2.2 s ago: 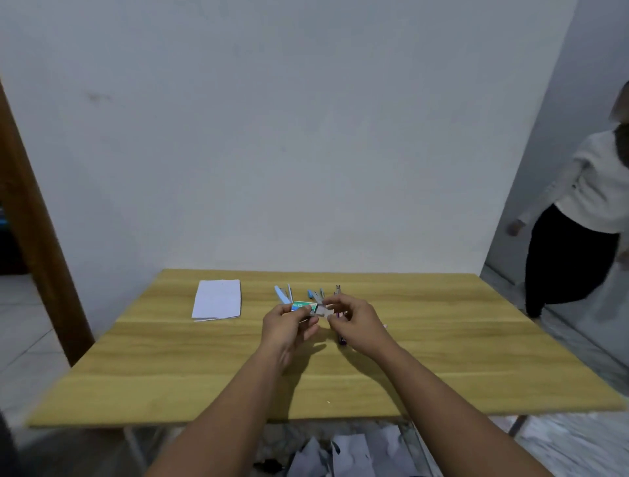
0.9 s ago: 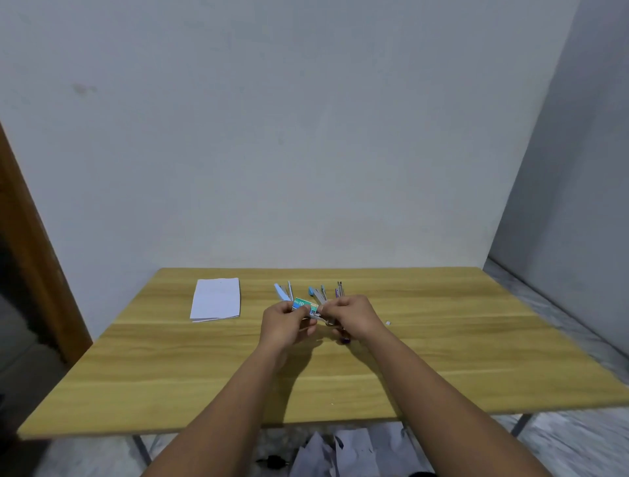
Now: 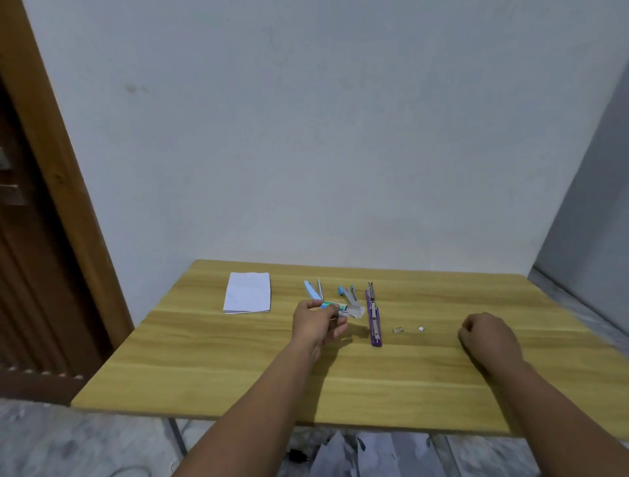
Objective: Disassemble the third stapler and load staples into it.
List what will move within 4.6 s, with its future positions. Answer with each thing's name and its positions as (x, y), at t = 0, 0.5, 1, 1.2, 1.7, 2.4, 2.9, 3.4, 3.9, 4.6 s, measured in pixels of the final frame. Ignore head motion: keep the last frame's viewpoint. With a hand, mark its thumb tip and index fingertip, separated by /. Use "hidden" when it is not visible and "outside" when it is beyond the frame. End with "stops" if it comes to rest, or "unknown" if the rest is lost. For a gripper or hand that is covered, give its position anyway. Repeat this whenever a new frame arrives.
small green-blue staple box: (334, 309) (347, 304) (358, 308) (362, 309) (433, 305) stops
purple stapler: (374, 315) (374, 315) (374, 315) (374, 315) (374, 315) (366, 298) (300, 332) (297, 332) (289, 342) (286, 342)
short strip of staples: hidden (476, 335) (476, 335) (476, 335) (476, 332) (476, 327) (365, 345) (341, 328) (323, 316) (316, 319)
left hand: (338, 308)/(325, 304) (350, 304)/(343, 300) (362, 305)/(359, 306) (364, 305)/(367, 308) (381, 302)/(367, 299) (367, 304)/(360, 307) (307, 316)/(305, 332) (313, 319)/(305, 336) (310, 323)/(306, 342) (311, 325)/(305, 342)
right hand: (469, 334)/(467, 340) (385, 316)/(382, 310) (370, 309)/(372, 310) (369, 316)/(372, 312) (440, 313)/(441, 313) (473, 335)/(476, 337) (372, 354)/(374, 351) (343, 333)/(340, 332) (326, 321)/(323, 318) (319, 325)/(317, 319)

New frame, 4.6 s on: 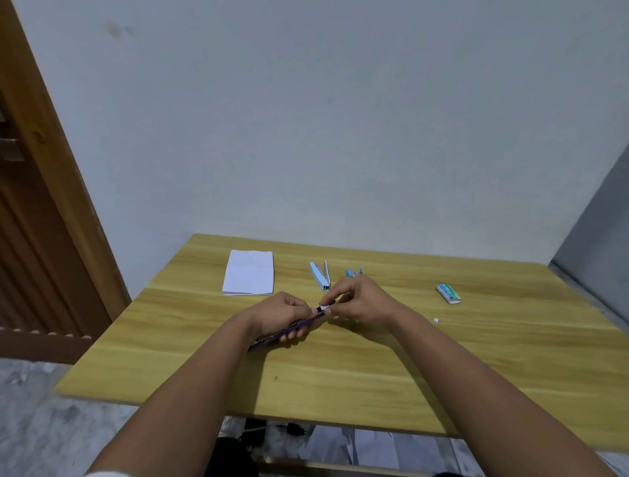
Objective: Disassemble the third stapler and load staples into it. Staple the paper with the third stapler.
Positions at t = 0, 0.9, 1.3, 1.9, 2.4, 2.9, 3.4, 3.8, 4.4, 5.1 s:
purple stapler: (289, 329) (293, 325) (290, 330) (291, 327) (292, 329) (292, 326) (313, 319) (334, 311) (312, 274) (281, 260)
left hand: (316, 311)/(309, 330) (314, 310)/(310, 329) (314, 312)/(308, 331) (317, 317)/(311, 334) (316, 320)/(307, 335) (312, 319)/(301, 333) (306, 288)/(303, 311) (320, 310)/(321, 305) (286, 283)/(280, 273) (239, 271)/(234, 243)
right hand: (325, 311)/(323, 305) (336, 289)/(332, 286) (327, 313)/(320, 312) (339, 314)/(339, 316) (325, 331)/(320, 313) (329, 327)/(323, 321) (333, 330)/(331, 321) (333, 323)/(335, 316) (308, 274)/(313, 273) (262, 270)/(267, 261)

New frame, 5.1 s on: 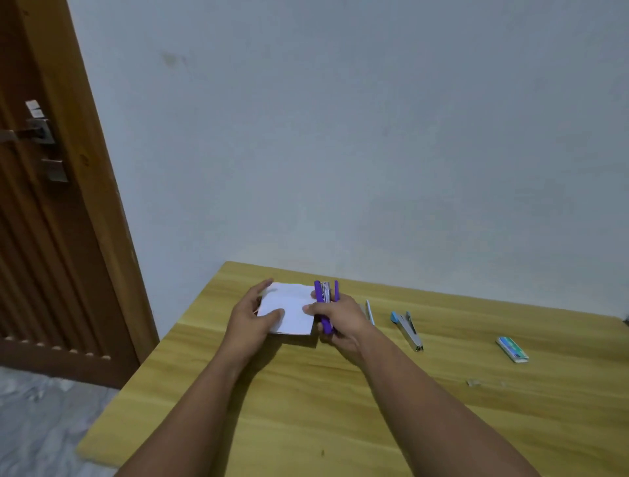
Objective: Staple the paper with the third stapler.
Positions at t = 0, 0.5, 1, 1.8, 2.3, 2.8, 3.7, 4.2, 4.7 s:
purple stapler: (326, 305) (357, 302) (369, 345) (351, 347) (335, 339) (337, 346) (338, 330) (404, 308) hidden
folded white paper: (287, 308) (309, 295) (307, 318) (303, 315) (310, 321) (313, 321) (305, 320) (303, 321) (314, 315)
left hand: (279, 314)/(275, 282) (297, 295)/(286, 289) (298, 324)/(291, 300) (303, 327)/(294, 307) (311, 334)/(308, 309) (307, 335)/(310, 311) (306, 331)/(304, 307) (300, 327)/(293, 298) (326, 330)/(323, 316)
right hand: (304, 314)/(309, 303) (330, 304)/(339, 303) (353, 313)/(353, 334) (346, 316)/(338, 345) (331, 316)/(327, 341) (327, 318)/(323, 344) (323, 337)/(330, 312) (403, 305)/(401, 317) (422, 302)/(452, 293)

